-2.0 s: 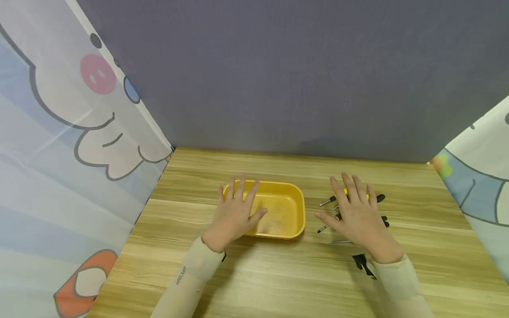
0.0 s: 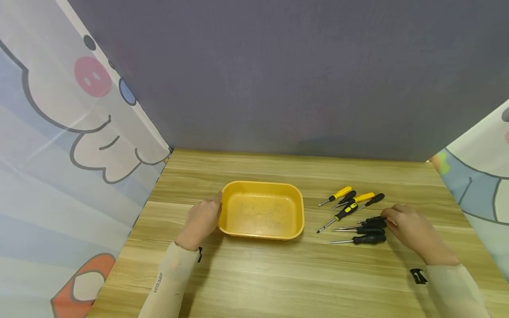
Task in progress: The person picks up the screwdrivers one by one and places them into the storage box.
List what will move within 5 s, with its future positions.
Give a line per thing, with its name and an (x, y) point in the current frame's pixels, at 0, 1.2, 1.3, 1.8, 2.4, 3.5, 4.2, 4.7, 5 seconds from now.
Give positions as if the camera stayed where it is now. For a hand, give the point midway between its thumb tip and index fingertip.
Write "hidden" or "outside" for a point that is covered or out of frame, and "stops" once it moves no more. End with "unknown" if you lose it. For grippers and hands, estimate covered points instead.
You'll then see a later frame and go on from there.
black ribbed-handle screwdriver: (364, 225) (364, 224) (364, 224) (364, 224) (351, 214) (274, 214) (268, 224) (269, 232) (269, 232)
right hand: (389, 225) (384, 229) (385, 229) (379, 227) (371, 221) (293, 220) (285, 228) stops

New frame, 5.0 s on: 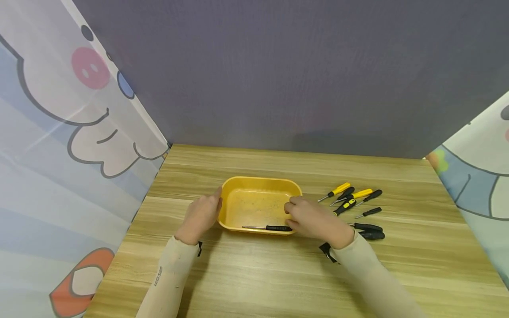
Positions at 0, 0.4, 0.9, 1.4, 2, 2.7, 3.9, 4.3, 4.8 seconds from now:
slim black screwdriver: (357, 225) (357, 225) (357, 225) (357, 225) (357, 225) (356, 225) (340, 213) (320, 208) (290, 207)
right hand: (289, 223) (308, 219) (343, 224) (367, 229) (375, 232) (373, 232) (355, 220) (335, 215) (305, 213)

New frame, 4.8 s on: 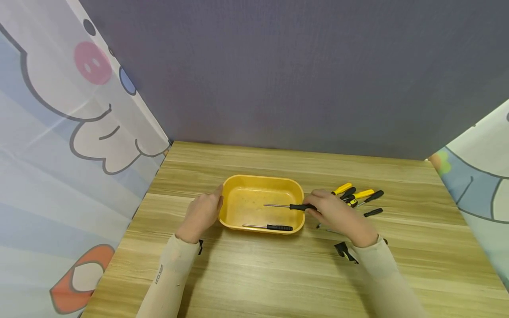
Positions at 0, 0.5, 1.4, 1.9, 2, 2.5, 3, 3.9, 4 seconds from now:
slim black screwdriver: (292, 207) (278, 210) (270, 215) (269, 221) stops
black and yellow flathead screwdriver: (352, 203) (352, 203) (352, 203) (352, 203) (352, 203) (352, 203) (352, 203) (337, 211) (338, 211)
right hand: (306, 213) (292, 216) (284, 221) (281, 221) (281, 220) (294, 212) (317, 206) (349, 212) (349, 212)

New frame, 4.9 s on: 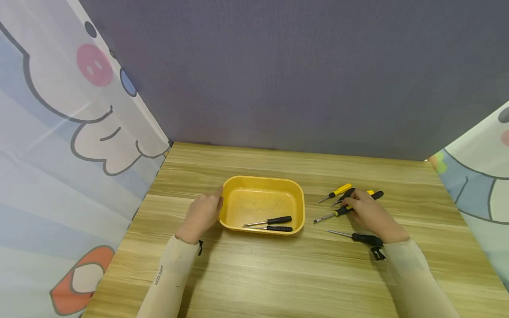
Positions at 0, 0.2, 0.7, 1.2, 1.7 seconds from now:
black and yellow flathead screwdriver: (339, 213) (336, 209) (337, 204) (328, 201) (304, 196)
right hand: (351, 212) (350, 211) (351, 210) (342, 206) (317, 200)

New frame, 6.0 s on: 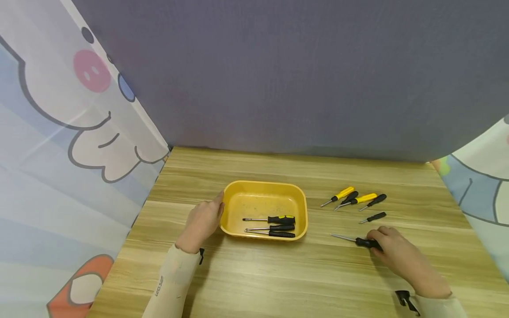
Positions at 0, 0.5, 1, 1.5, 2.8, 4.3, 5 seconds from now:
thick-handled black screwdriver: (360, 242) (360, 240) (358, 238) (355, 226) (283, 201) (272, 203) (272, 202)
right hand: (374, 251) (373, 250) (371, 247) (369, 234) (295, 207) (281, 210) (310, 202)

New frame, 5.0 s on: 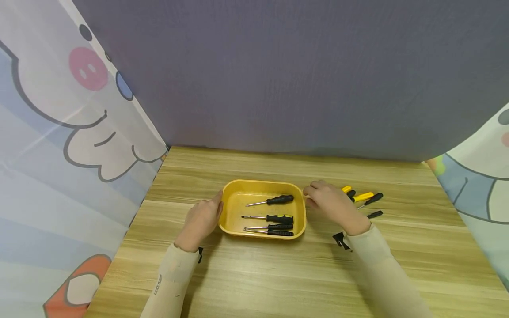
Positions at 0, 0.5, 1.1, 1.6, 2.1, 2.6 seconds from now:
small yellow screwdriver with black collar: (346, 189) (346, 189) (337, 194) (337, 195) (337, 194) (332, 191)
right hand: (308, 200) (333, 198) (346, 194) stops

